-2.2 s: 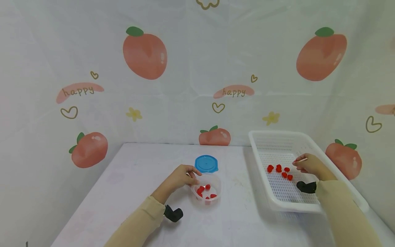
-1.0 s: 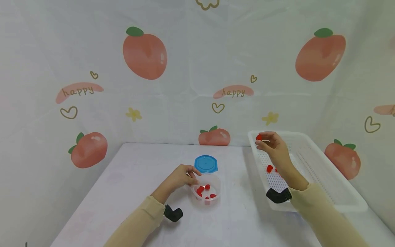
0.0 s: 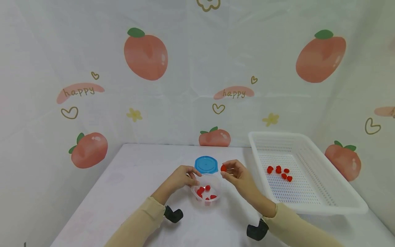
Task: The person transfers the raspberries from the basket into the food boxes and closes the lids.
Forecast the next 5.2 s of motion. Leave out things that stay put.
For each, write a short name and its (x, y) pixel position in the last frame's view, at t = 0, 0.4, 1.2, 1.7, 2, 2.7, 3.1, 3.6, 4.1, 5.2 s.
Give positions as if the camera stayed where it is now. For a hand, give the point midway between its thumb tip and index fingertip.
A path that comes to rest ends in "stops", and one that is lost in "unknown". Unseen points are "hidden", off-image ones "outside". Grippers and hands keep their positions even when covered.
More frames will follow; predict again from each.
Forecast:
red raspberry: (224, 168) (219, 177) (217, 182) (213, 186) (207, 194) stops
right hand: (221, 170) (216, 180) (213, 184) (212, 185) (212, 185) (215, 182) (229, 161) (269, 137) (288, 145) (287, 176)

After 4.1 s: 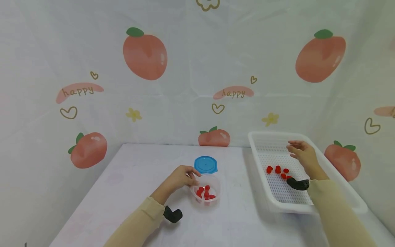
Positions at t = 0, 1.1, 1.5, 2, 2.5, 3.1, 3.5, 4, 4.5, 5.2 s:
red raspberry: (289, 178) (289, 178) (288, 179) (288, 169) (288, 161) (280, 140) (263, 138) (239, 148) (220, 169) (215, 180)
right hand: (288, 145) (286, 176) (288, 180) unknown

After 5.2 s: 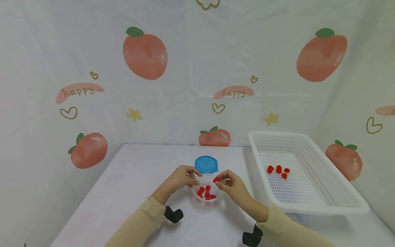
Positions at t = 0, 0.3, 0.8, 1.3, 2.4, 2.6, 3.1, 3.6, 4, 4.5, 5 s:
red raspberry: (216, 180) (215, 181) (215, 183) (213, 189) stops
right hand: (214, 182) (214, 183) (213, 184) (213, 185) (218, 175) (226, 165) (261, 135) (275, 147) (276, 159) (277, 183) (286, 203)

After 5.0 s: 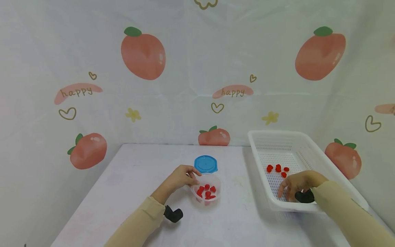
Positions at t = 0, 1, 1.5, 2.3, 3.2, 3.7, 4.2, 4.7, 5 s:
red raspberry: hidden hidden hidden (277, 185) (272, 152) (256, 148) (240, 152) (228, 161) (221, 168)
right hand: (285, 202) (289, 205) (287, 206) (277, 187) (274, 155) (258, 150) (240, 153) (227, 162) (220, 170)

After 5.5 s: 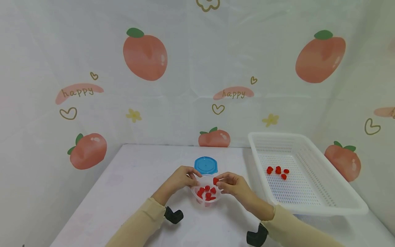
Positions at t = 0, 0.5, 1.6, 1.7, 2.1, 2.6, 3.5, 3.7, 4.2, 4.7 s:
red raspberry: (216, 181) (215, 184) (209, 192) (209, 192) (209, 192) hidden hidden hidden hidden hidden
right hand: (215, 182) (214, 185) (214, 187) (214, 187) (214, 186) (226, 165) (277, 137) (282, 139) (285, 147) (283, 161)

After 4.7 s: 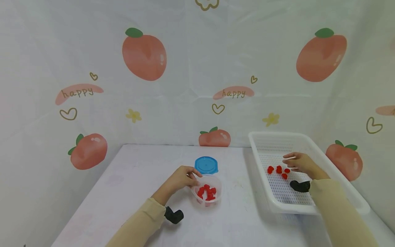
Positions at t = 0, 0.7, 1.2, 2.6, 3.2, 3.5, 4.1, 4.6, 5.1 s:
red raspberry: (285, 176) (285, 176) (285, 179) (272, 140) (252, 141) (241, 149) (222, 170) (217, 179) (216, 180)
right hand: (284, 161) (283, 177) (285, 182) (271, 141) (250, 143) (239, 152) (220, 173) (216, 182) (214, 183)

